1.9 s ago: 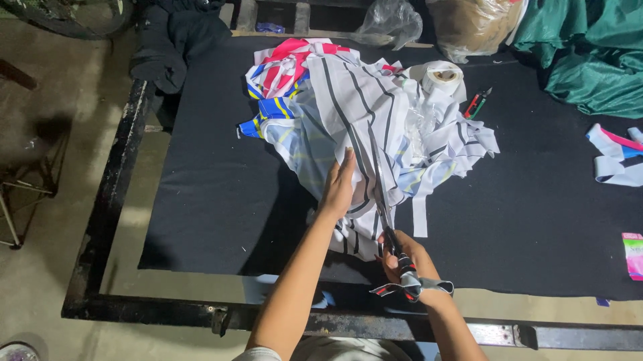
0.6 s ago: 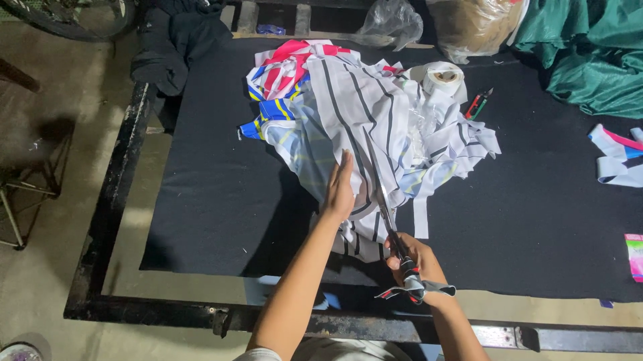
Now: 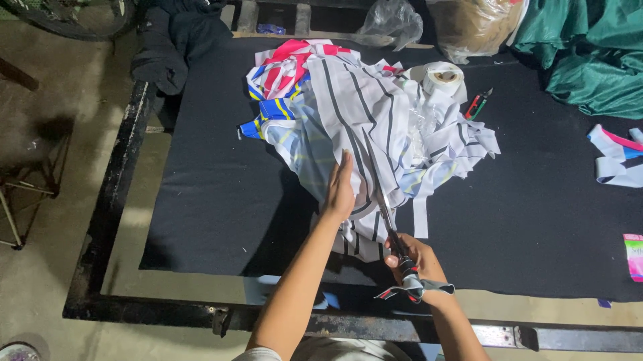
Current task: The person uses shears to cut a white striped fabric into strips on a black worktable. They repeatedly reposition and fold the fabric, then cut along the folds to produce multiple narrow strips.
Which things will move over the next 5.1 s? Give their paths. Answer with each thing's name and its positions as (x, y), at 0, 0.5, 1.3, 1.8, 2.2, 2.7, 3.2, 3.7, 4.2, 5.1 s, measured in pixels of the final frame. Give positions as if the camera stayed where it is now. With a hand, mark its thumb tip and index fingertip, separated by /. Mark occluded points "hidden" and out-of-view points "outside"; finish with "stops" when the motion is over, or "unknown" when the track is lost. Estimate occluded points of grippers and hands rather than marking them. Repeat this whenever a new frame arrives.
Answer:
large shears with cloth-wrapped handles: (387, 221) (388, 221) (421, 270) (460, 161) (448, 156) stops
white fabric with black stripes: (362, 152) (361, 153) (364, 150) (367, 153) (369, 150) (367, 148) (374, 164) (402, 217) (383, 128) (376, 152)
left hand: (347, 158)/(347, 151) (345, 158)/(346, 151) (342, 150)/(345, 147) (353, 144)/(332, 150) (346, 148)/(328, 157) (347, 143)/(338, 147) (358, 177)/(376, 179) (373, 183)/(368, 186) (375, 111)/(366, 122) (363, 158)/(357, 155)
right hand: (384, 257)/(386, 255) (383, 254)/(387, 255) (449, 306)/(428, 295) (453, 207)/(466, 184) (459, 201)/(465, 166) (448, 182)/(456, 169) (424, 190)/(399, 189) (440, 201)/(434, 199) (401, 116)/(417, 106) (416, 167)/(422, 156)

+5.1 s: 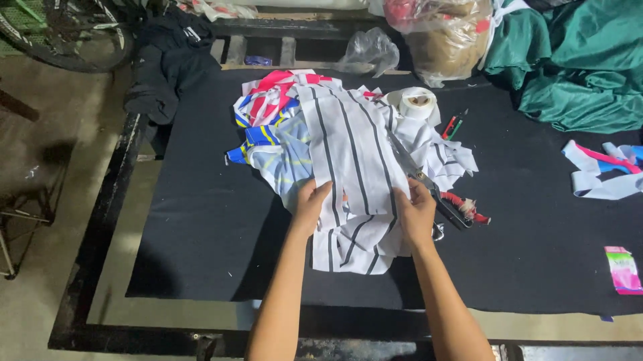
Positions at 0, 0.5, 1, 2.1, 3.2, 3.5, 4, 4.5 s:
large shears with cloth-wrapped handles: (423, 182) (423, 182) (423, 182) (423, 183) (421, 198) (421, 197) (412, 220) (373, 269)
left hand: (341, 182)/(337, 179) (338, 180)/(334, 180) (332, 179)/(319, 184) (332, 170)/(328, 178) (331, 176)/(328, 183) (333, 174)/(330, 180) (326, 170)/(316, 173) (324, 167)/(327, 172)
right hand: (393, 189)/(399, 179) (393, 189)/(396, 180) (392, 195)/(390, 190) (434, 215)/(446, 194) (436, 233)/(428, 208) (436, 238)/(425, 223) (431, 267)/(434, 275) (398, 327)/(393, 318)

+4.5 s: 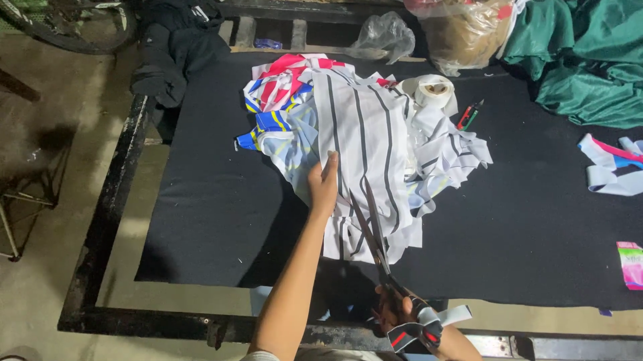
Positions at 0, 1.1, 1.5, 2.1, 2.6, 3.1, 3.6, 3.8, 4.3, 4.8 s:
large shears with cloth-wrapped handles: (381, 261) (359, 220) (361, 216) (360, 215) (359, 214) (360, 214) (360, 214) (360, 214) (361, 215) (387, 260)
left hand: (336, 156)/(339, 161) (330, 162)/(324, 167) (332, 161)/(337, 183) (332, 162)/(344, 171) (332, 162)/(336, 186) (333, 162)/(338, 183) (332, 162)/(341, 170) (332, 162)/(336, 167) (333, 163)/(330, 169) (331, 164)/(328, 168)
right hand: (405, 318)/(399, 310) (363, 248)/(353, 240) (361, 247)/(352, 238) (364, 250)/(355, 246) (363, 248)/(354, 244) (363, 247)/(357, 247) (362, 248)/(358, 246) (364, 249)/(359, 246) (370, 252)/(360, 247) (418, 284)/(404, 290)

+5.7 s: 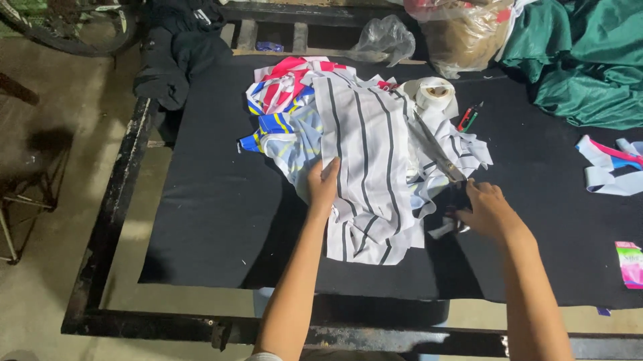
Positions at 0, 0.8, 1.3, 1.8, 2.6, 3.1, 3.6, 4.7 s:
white fabric with black stripes: (368, 168) (369, 168) (380, 201) (367, 165) (367, 170) (365, 178) (369, 177) (375, 174)
left hand: (343, 156)/(336, 154) (345, 167)/(340, 175) (354, 152)/(341, 149) (341, 154)/(331, 153) (349, 165)/(343, 167) (351, 167)/(346, 175) (349, 165)/(345, 180) (347, 167)/(344, 165)
right hand: (462, 211)/(469, 180) (398, 189)/(407, 187) (416, 157)/(411, 152) (407, 175)/(402, 176) (408, 192)/(425, 167) (379, 208)/(378, 206) (404, 154)/(400, 144) (456, 179)/(468, 170)

